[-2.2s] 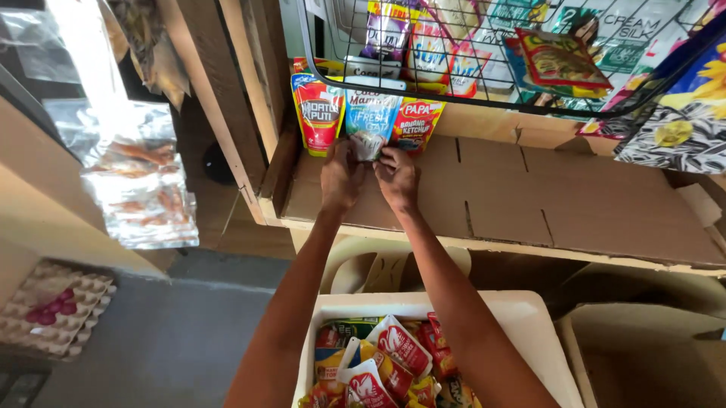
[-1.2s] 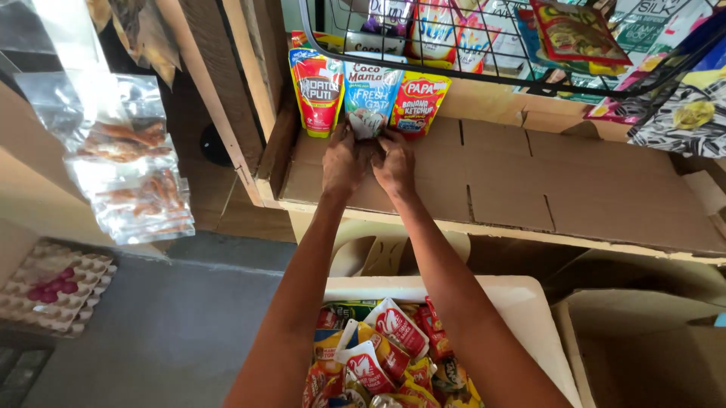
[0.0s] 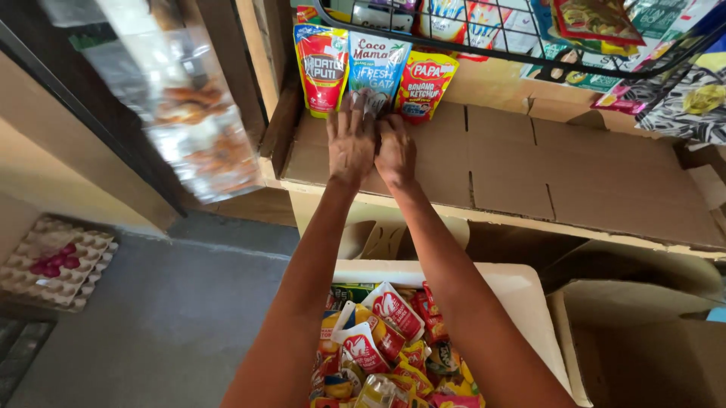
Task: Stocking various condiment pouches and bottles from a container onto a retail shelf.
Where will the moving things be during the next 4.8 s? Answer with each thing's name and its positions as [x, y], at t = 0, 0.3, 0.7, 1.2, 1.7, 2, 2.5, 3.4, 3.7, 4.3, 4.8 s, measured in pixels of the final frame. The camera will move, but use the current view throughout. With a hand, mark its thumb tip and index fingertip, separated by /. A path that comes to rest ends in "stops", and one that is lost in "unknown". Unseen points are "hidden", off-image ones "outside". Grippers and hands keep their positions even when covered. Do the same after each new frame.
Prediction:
blue and white Coco Mama pouch: [375, 75] [376, 73] [381, 41] stops
red and white Silver Swan soy sauce pouch: [395, 313] [395, 313] [395, 313] [395, 313] [390, 307] [388, 305] [394, 321] [377, 325] stops
left hand: [369, 131]/[365, 115] [372, 121]/[375, 88] [370, 128]/[374, 94] [390, 211]/[392, 181] [391, 307]/[391, 277] [383, 330]/[380, 308] [387, 327]/[371, 298] [373, 331]/[341, 314] [385, 373]/[366, 318] [371, 347]/[373, 331] [377, 350]/[373, 327]
right hand: [375, 134]/[375, 126] [378, 124]/[385, 91] [373, 132]/[383, 94] [383, 210]/[397, 180] [398, 301]/[396, 277] [393, 315]/[394, 293] [398, 330]/[400, 322] [385, 334]/[395, 312] [386, 363]/[383, 321] [399, 348]/[393, 324] [383, 358]/[375, 332]

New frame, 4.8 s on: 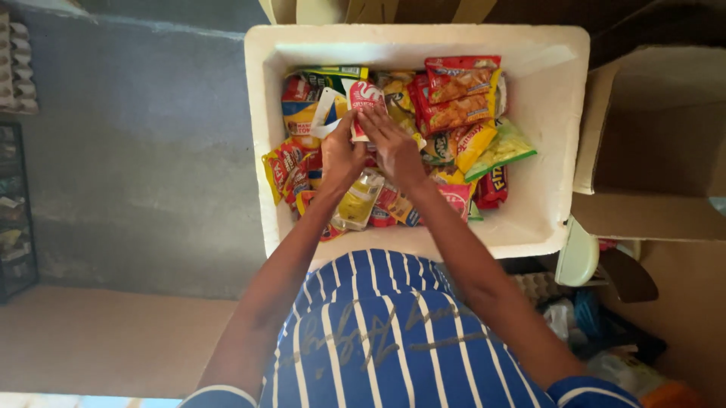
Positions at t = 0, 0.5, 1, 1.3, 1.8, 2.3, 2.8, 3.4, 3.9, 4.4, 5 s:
red and white Silver Swan soy sauce pouch: [365, 109] [369, 120] [365, 141] [364, 144] [359, 139] [353, 120] outside hidden hidden hidden hidden
left hand: [361, 134]/[356, 106] [361, 152]/[339, 111] [357, 133]/[351, 121] [351, 121]/[354, 118] [349, 129]/[345, 112] [351, 131]/[314, 77] outside unknown
right hand: [369, 143]/[358, 113] [382, 113]/[395, 99] [376, 134]/[374, 118] [376, 115]/[374, 109] [372, 141]/[367, 129] [372, 117]/[371, 107] outside unknown

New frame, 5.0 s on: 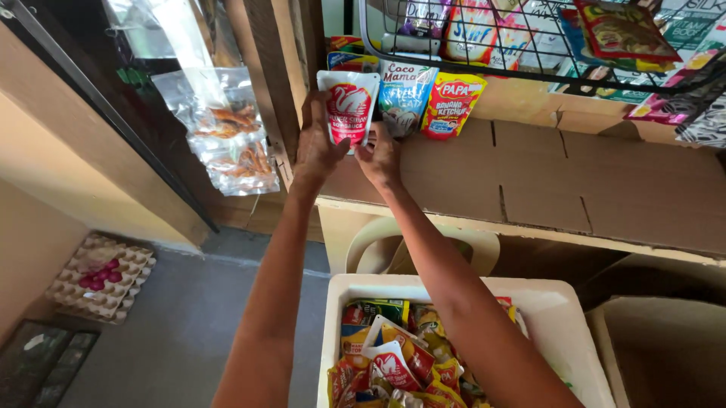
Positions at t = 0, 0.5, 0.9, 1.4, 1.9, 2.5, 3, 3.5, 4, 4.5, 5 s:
red and white Silver Swan soy sauce pouch: [392, 366] [392, 366] [392, 366] [392, 366] [392, 366] [400, 374] [402, 360] [403, 349] [405, 349] [402, 351] [409, 354]
left hand: [351, 136]/[326, 89] [337, 136]/[328, 102] [330, 155]/[331, 120] [400, 243]/[410, 219] [400, 344]/[410, 312] [389, 360]/[383, 352] [408, 366]/[401, 354] [403, 375]/[392, 344] [392, 380]/[393, 348] [391, 377]/[389, 349] [401, 381]/[392, 353]
right hand: [352, 143]/[362, 130] [349, 152]/[365, 133] [369, 158]/[381, 147] [407, 228]/[408, 216] [408, 332]/[404, 318] [401, 376]/[398, 372] [412, 338]/[406, 338] [407, 376]/[417, 344] [413, 386]/[403, 358] [414, 384]/[408, 363] [421, 380]/[418, 368]

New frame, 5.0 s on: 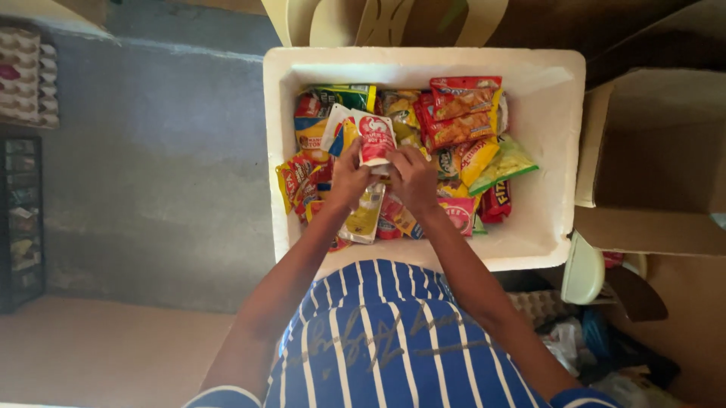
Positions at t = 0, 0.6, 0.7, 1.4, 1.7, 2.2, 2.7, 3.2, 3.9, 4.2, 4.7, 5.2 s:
red and white Silver Swan soy sauce pouch: [377, 141] [376, 154] [376, 151] [363, 162] [364, 161] [365, 162] [361, 162] [360, 163] [357, 142] [359, 148] [365, 140] [360, 141]
left hand: [371, 165]/[362, 137] [359, 183]/[356, 145] [363, 185]/[359, 146] [351, 150]/[354, 149] [348, 147]/[353, 139] [342, 148]/[354, 159] [338, 148]/[351, 153] [345, 135]/[359, 141] [354, 145]/[355, 138] [357, 159]/[349, 132] [358, 166]/[358, 141] [357, 170]/[339, 131]
right hand: [390, 166]/[387, 154] [391, 135]/[399, 121] [386, 134]/[397, 119] [386, 126]/[382, 119] [389, 123]/[383, 126] [389, 117]/[383, 127] [391, 118]/[378, 124] [369, 119]/[368, 127] [377, 129]/[370, 131] [369, 159]/[384, 130] [375, 169]/[369, 133] [374, 165]/[375, 127]

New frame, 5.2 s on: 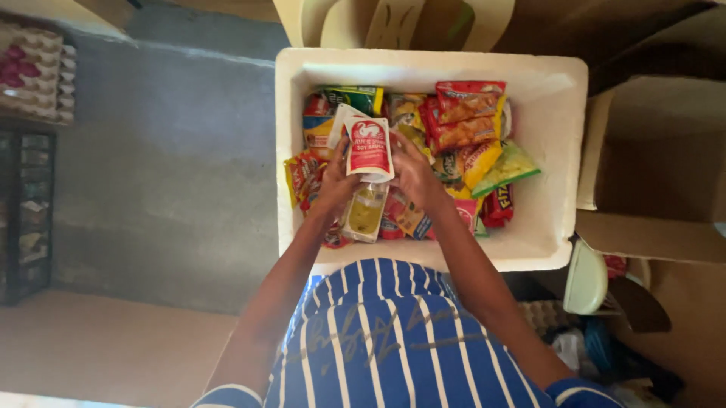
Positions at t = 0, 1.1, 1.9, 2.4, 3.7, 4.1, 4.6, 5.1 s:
red and white Silver Swan soy sauce pouch: [369, 148] [357, 104] outside outside outside outside hidden hidden
left hand: [365, 178]/[348, 141] [343, 106]/[345, 91] outside outside outside outside outside [409, 124]/[420, 87]
right hand: [382, 172]/[383, 136] [370, 110]/[383, 78] outside outside outside outside outside [420, 102]/[412, 78]

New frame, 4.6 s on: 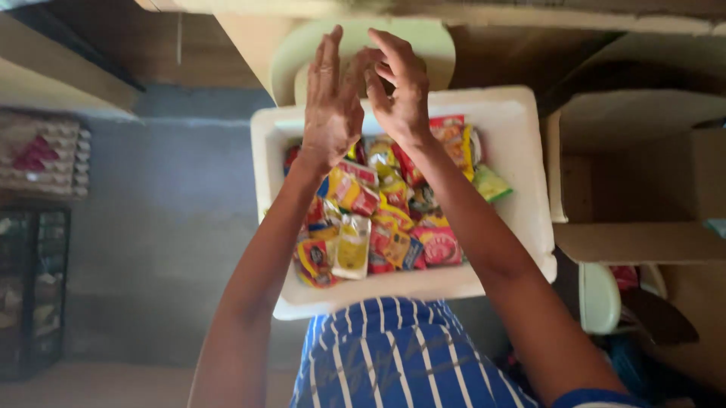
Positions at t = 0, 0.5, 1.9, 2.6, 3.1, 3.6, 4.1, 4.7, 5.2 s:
red and white Silver Swan soy sauce pouch: [354, 175] [354, 175] [365, 166] [371, 173] [365, 162] [358, 161] [356, 162] [360, 166] [379, 164]
left hand: [352, 87]/[361, 45] [379, 175]/[383, 145] [366, 187]/[367, 186] [359, 182]/[361, 181] [381, 203]/[343, 168] [366, 190]/[350, 168] [367, 191]/[370, 188] [357, 189]/[361, 182] [364, 188]/[362, 180]
right hand: [372, 71]/[374, 28] [386, 157]/[375, 139] [378, 204]/[383, 199] [389, 144]/[381, 145] [378, 198]/[374, 163] [374, 188]/[362, 174] [371, 183]/[358, 167] [383, 200]/[364, 183] [392, 168]/[379, 161]

